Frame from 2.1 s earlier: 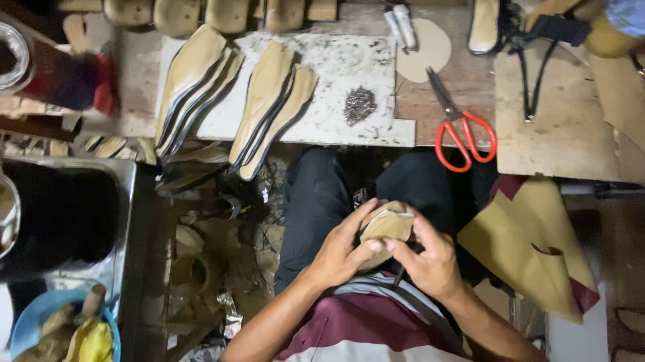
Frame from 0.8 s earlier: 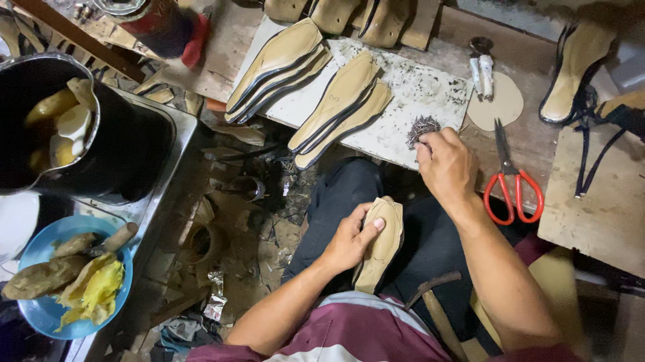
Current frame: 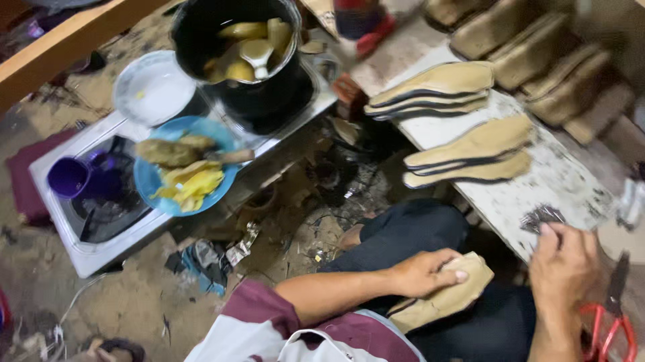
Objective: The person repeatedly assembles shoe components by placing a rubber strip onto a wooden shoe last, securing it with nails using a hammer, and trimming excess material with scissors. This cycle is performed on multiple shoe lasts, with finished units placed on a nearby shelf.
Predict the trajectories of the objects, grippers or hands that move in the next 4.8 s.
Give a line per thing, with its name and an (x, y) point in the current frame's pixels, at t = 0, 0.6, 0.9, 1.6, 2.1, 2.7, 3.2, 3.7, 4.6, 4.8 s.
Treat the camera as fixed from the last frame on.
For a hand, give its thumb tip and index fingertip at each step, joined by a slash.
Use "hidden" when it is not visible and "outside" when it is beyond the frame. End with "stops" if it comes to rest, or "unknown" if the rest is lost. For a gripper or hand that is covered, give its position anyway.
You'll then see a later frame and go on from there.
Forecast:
wooden shoe last with tan insole: (443, 293) (449, 336) (447, 359) outside outside outside outside outside (414, 332) (412, 327)
red-handled scissors: (612, 317) (612, 317) (612, 317) (612, 317) (612, 317) (612, 317) (612, 317) (612, 317) outside (590, 354)
small metal nail: hidden hidden outside outside (454, 358) hidden hidden hidden hidden hidden
left hand: (463, 277)/(462, 262) (483, 330)/(480, 311) outside/(498, 339) outside/(479, 357) (449, 358)/(457, 361) outside/(457, 361) (451, 358)/(458, 358) outside/(468, 347) (435, 318)/(438, 311) (434, 304)/(438, 298)
right hand: (548, 236)/(550, 238) (546, 291)/(546, 284) outside outside outside outside outside outside outside outside

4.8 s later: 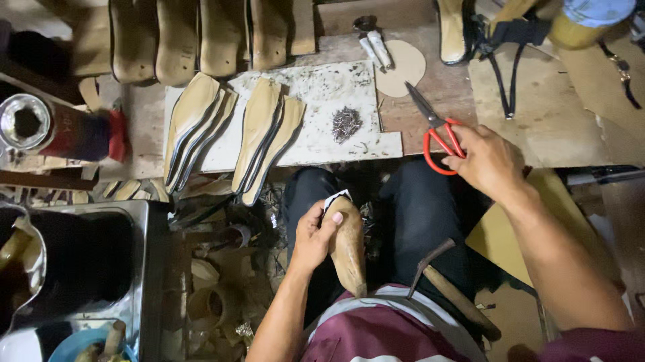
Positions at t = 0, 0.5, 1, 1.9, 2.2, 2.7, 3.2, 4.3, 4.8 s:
wooden shoe last with tan insole: (347, 244) (347, 248) (359, 259) (367, 265) (371, 265) (392, 267) (333, 207) (285, 224) (283, 217)
red-handled scissors: (436, 128) (405, 236) (394, 245) (409, 249) (422, 237) (424, 207) (452, 201) (408, 251) (415, 245)
left hand: (338, 215)/(341, 207) (323, 204)/(332, 194) (341, 216)/(351, 207) (356, 228)/(365, 218) (363, 228)/(372, 220) (398, 228)/(393, 185) (397, 244)/(392, 219) (349, 243)/(341, 220) (341, 235)/(337, 214)
right hand: (449, 162)/(453, 128) (400, 260)/(409, 250) (392, 259)/(405, 249) (404, 258)/(422, 253) (412, 251)/(425, 248) (409, 231)/(419, 221) (424, 208)/(414, 204) (402, 262)/(415, 254) (400, 263)/(411, 253)

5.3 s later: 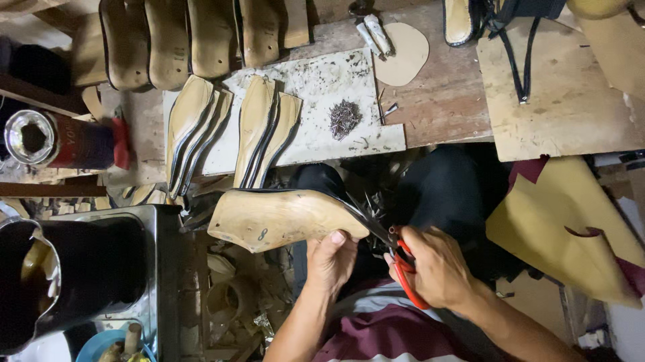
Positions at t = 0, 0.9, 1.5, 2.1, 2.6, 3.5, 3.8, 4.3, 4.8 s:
wooden shoe last with tan insole: (284, 218) (329, 256) (374, 224) (346, 141) outside outside outside outside outside
red-handled scissors: (395, 251) (460, 95) stops
left hand: (340, 234)/(341, 214) (334, 206)/(323, 191) (330, 195)/(317, 166) (336, 215)/(319, 177) (165, 6)/outside outside outside outside outside
right hand: (388, 258)/(402, 246) (404, 172)/(403, 155) (386, 259)/(386, 194) (390, 187)/(409, 132) (404, 211)/(410, 177) (400, 207)/(400, 189) (398, 208)/(398, 190) (397, 216)/(397, 194) (397, 218)/(400, 195)

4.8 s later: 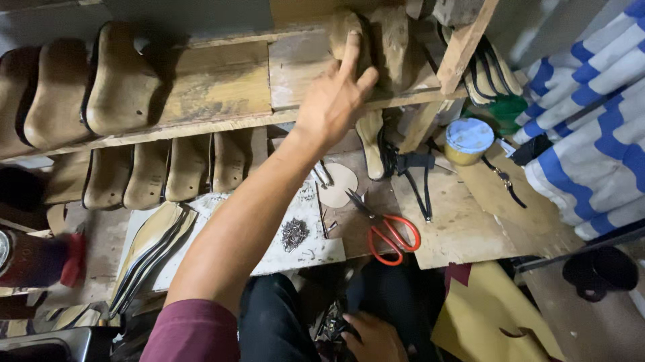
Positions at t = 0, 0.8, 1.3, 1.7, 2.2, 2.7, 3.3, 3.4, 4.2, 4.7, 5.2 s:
wooden shoe last: (350, 45) (321, 301) (316, 317) (312, 320) (309, 320) (310, 318) (310, 317) (308, 317) (306, 316) (316, 316) (301, 307)
tan insole with black edging: (226, 255) (226, 255) (226, 255) (238, 257) (242, 253) (242, 242) (237, 249) (233, 253) (336, 350) (355, 303) (325, 294)
small stack of tan insoles: (210, 243) (210, 243) (210, 243) (217, 245) (221, 241) (222, 228) (198, 234) stops
left hand: (336, 98)/(373, 69) (263, 315)/(265, 307) (237, 311)/(232, 309) (196, 287)/(179, 280) (225, 285)/(204, 265) (226, 276)/(205, 252) (227, 299)/(211, 272) (211, 295)/(209, 271) (299, 360)/(305, 338) (294, 342)/(292, 300) (284, 323)/(272, 289)
right hand: (340, 332)/(341, 308) (406, 284)/(405, 270) (339, 323)/(343, 290) (344, 328)/(348, 297) (342, 327)/(345, 294) (343, 326)/(346, 295) (342, 326)/(346, 294) (342, 325)/(345, 293) outside/(323, 338) (357, 319)/(348, 296) (315, 305)/(310, 291)

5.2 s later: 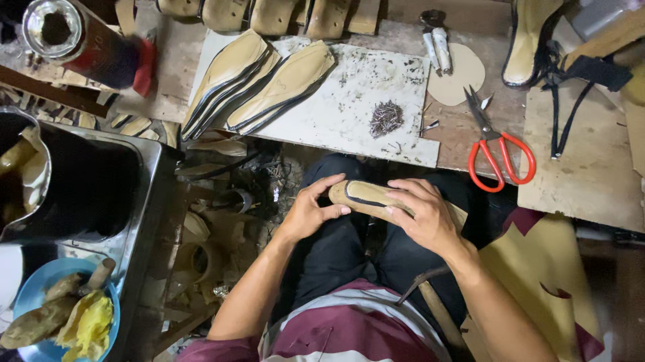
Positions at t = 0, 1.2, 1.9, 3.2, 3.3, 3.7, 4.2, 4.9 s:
wooden shoe last: (375, 205) (385, 203) (376, 222) (384, 213) (387, 213) (387, 210) stops
tan insole with black edging: (398, 201) (392, 205) (377, 238) (388, 211) (391, 211) (391, 208) (394, 208) (392, 219)
small metal nail: hidden hidden hidden hidden hidden hidden (400, 124) (397, 154)
left hand: (349, 212)/(343, 176) (360, 196)/(352, 183) (330, 232)/(324, 209) (352, 200)/(347, 188) (355, 199)/(349, 185) (357, 196)/(351, 183) (359, 194)/(353, 180) (353, 212)/(344, 194)
right hand: (390, 209)/(389, 193) (376, 212)/(374, 197) (426, 259)/(435, 231) (424, 169)/(428, 157) (411, 151)/(415, 140) (397, 127)/(398, 109) (393, 126)/(400, 117) (401, 163)/(402, 155)

